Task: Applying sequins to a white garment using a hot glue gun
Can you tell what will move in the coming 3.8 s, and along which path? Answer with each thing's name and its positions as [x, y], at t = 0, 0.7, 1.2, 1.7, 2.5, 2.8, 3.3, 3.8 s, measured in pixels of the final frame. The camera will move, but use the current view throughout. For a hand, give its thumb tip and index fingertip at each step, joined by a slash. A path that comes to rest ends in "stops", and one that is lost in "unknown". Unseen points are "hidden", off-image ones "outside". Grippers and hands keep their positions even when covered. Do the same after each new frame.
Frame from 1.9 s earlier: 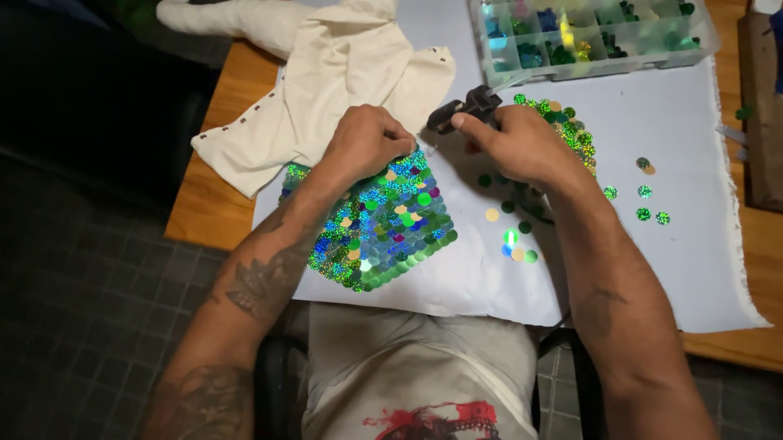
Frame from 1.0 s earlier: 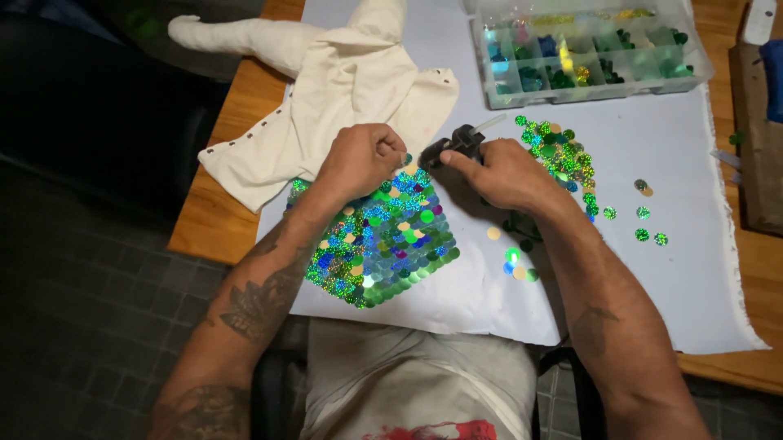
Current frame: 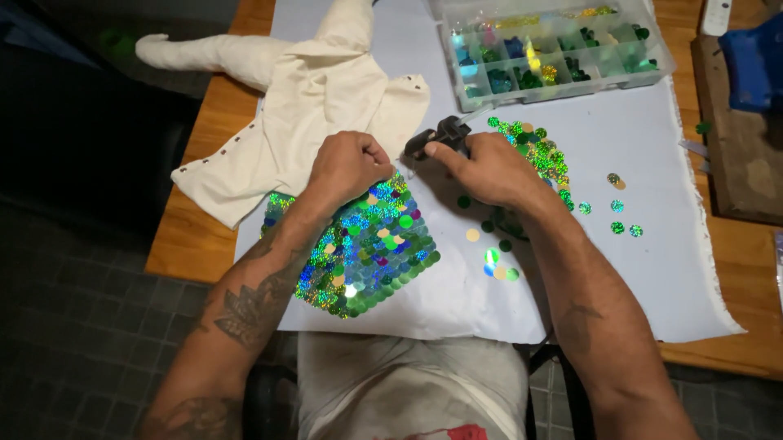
black hot glue gun: [440, 138] [457, 98] [457, 101] [443, 106] [439, 117] [410, 143] [424, 129] [436, 122]
white garment with sequin panel: [335, 156] [335, 156] [335, 156] [335, 156] [335, 156] [330, 165] [327, 171] [325, 191]
left hand: [390, 174]/[386, 167] [357, 179]/[385, 165] [347, 191]/[393, 164] [279, 173]/[258, 177] [294, 227]/[289, 214] [313, 228]/[346, 192] [314, 226]/[326, 166] [329, 232]/[316, 206]
right hand: [429, 148]/[456, 181] [436, 124]/[461, 165] [438, 129]/[460, 157] [429, 127]/[425, 162] [423, 137]/[420, 166] [399, 160]/[397, 149] [408, 144]/[405, 180] [421, 141]/[413, 181]

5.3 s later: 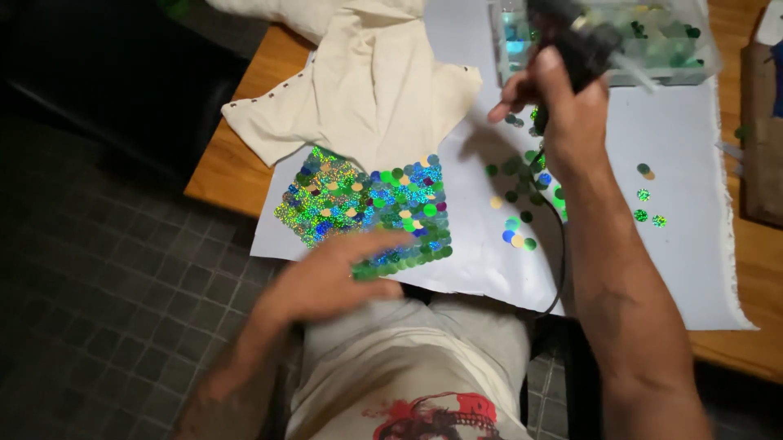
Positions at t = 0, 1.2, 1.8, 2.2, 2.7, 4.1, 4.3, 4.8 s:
black hot glue gun: [573, 34] [538, 63] [509, 113] [510, 108] [517, 113] [564, 111] [569, 110] [595, 107]
white garment with sequin panel: [369, 134] [408, 117] [402, 120] [404, 143] [404, 152] [385, 138] [389, 137] [392, 133]
left hand: [396, 293]/[412, 239] [316, 71]/[311, 68] [346, 165]/[330, 147] [346, 196]/[336, 209] [327, 151]/[322, 146] [360, 195]/[337, 194] [381, 205]/[349, 224] [406, 126]/[422, 97]
right hand: [545, 52]/[525, 74] [529, 92]/[536, 68] [483, 143]/[501, 131] [479, 138]/[489, 139] [480, 139]/[488, 132] [520, 123]/[528, 111] [526, 123]/[529, 123] [547, 116]/[565, 93]

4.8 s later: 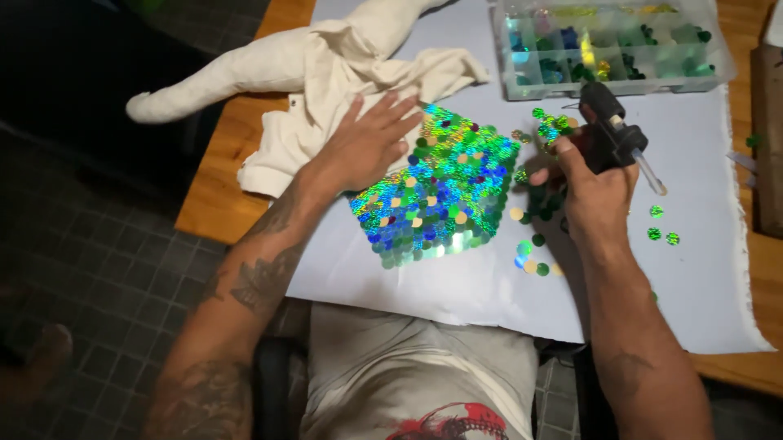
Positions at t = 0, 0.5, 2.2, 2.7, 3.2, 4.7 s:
black hot glue gun: [611, 127] [604, 127] [666, 112] [650, 119] [542, 151] [447, 156]
left hand: [407, 144]/[423, 111] [438, 176]/[440, 155] outside [533, 272]/[531, 269] [425, 222]/[419, 225] [383, 150]/[383, 147]
right hand: [560, 137]/[577, 110] [552, 142]/[542, 152] [615, 123]/[626, 116] [603, 123]/[613, 111] [505, 169]/[526, 157] [437, 164]/[447, 189]

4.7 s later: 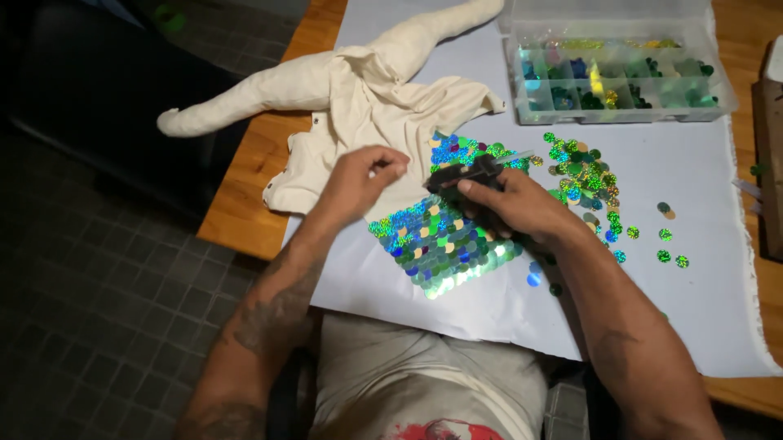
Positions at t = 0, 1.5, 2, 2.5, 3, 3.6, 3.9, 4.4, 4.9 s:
black hot glue gun: [467, 175] [475, 177] [466, 182] [489, 167] [470, 182] [465, 181] [465, 182] [485, 168] [492, 166]
peach sequin: hidden hidden hidden hidden hidden [408, 200] [408, 198] [421, 197] [427, 197]
left hand: [406, 166]/[406, 164] [398, 214]/[397, 220] [390, 198]/[389, 209] [421, 205]/[415, 210] [411, 205]/[408, 213] [411, 203]/[413, 201] [407, 202]/[413, 196] [416, 196]/[420, 193] [421, 196]/[420, 192]
right hand: [459, 182]/[466, 205] [473, 185]/[480, 199] [465, 192]/[467, 207] [482, 182]/[490, 195] [469, 192]/[470, 201] [461, 191]/[482, 216] [457, 191]/[481, 216] [475, 181]/[489, 204] [483, 178]/[497, 201]

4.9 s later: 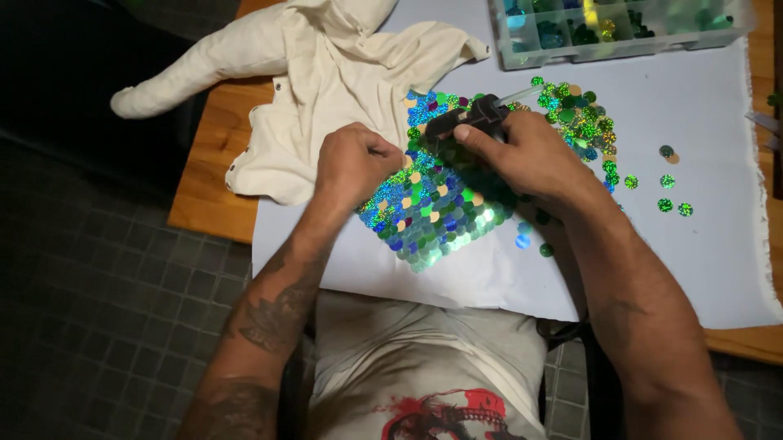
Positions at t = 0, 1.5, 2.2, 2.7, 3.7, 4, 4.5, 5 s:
black hot glue gun: [470, 120] [478, 115] [431, 145] [429, 148] [468, 117] [468, 117] [473, 117] [474, 113]
blue sequin: [522, 242] hidden [387, 159] [388, 164] [397, 167] stops
left hand: [398, 161]/[398, 156] [473, 212]/[474, 212] [382, 159]/[384, 152] [378, 164]/[383, 157] [389, 162]/[392, 161] [391, 162]/[387, 167] [379, 162]/[385, 166] [361, 181]/[397, 175]
right hand: [460, 134]/[479, 159] [472, 133]/[483, 155] [416, 150]/[450, 189] [417, 147]/[454, 189] [458, 122]/[483, 168] [457, 122]/[482, 167] [454, 115]/[480, 164] [456, 111]/[475, 156]

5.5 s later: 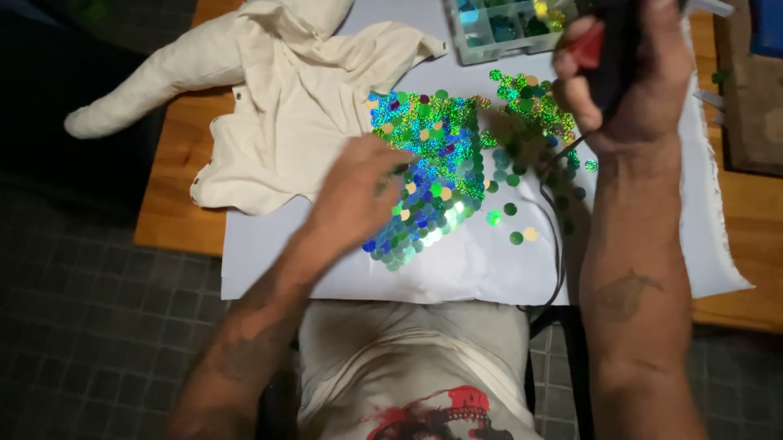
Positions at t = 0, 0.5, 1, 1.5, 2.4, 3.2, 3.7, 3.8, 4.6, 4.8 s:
black hot glue gun: [614, 43] [628, 39] [438, 117] [389, 157] [404, 141] [435, 105] [621, 49] [644, 42] [537, 43] [440, 106]
dark green sequin: hidden hidden [364, 155] [340, 169] [357, 180] [360, 180] [358, 178] [358, 178] [358, 178] hidden
left hand: [397, 180]/[414, 158] [500, 160]/[511, 156] [362, 155]/[362, 152] [333, 168]/[335, 164] [349, 178]/[350, 175] [356, 182]/[340, 168] [477, 172]/[480, 172] [501, 179]/[507, 167] [451, 195]/[453, 194] [354, 184]/[357, 176]
right hand: outside/[571, 28] outside/[596, 27] [431, 129]/[449, 154] [378, 159]/[420, 193] [391, 152]/[428, 187] [424, 115]/[442, 152] [675, 11]/[582, 27] [701, 3]/[609, 18] [545, 29]/[500, 39] [429, 112]/[444, 134]

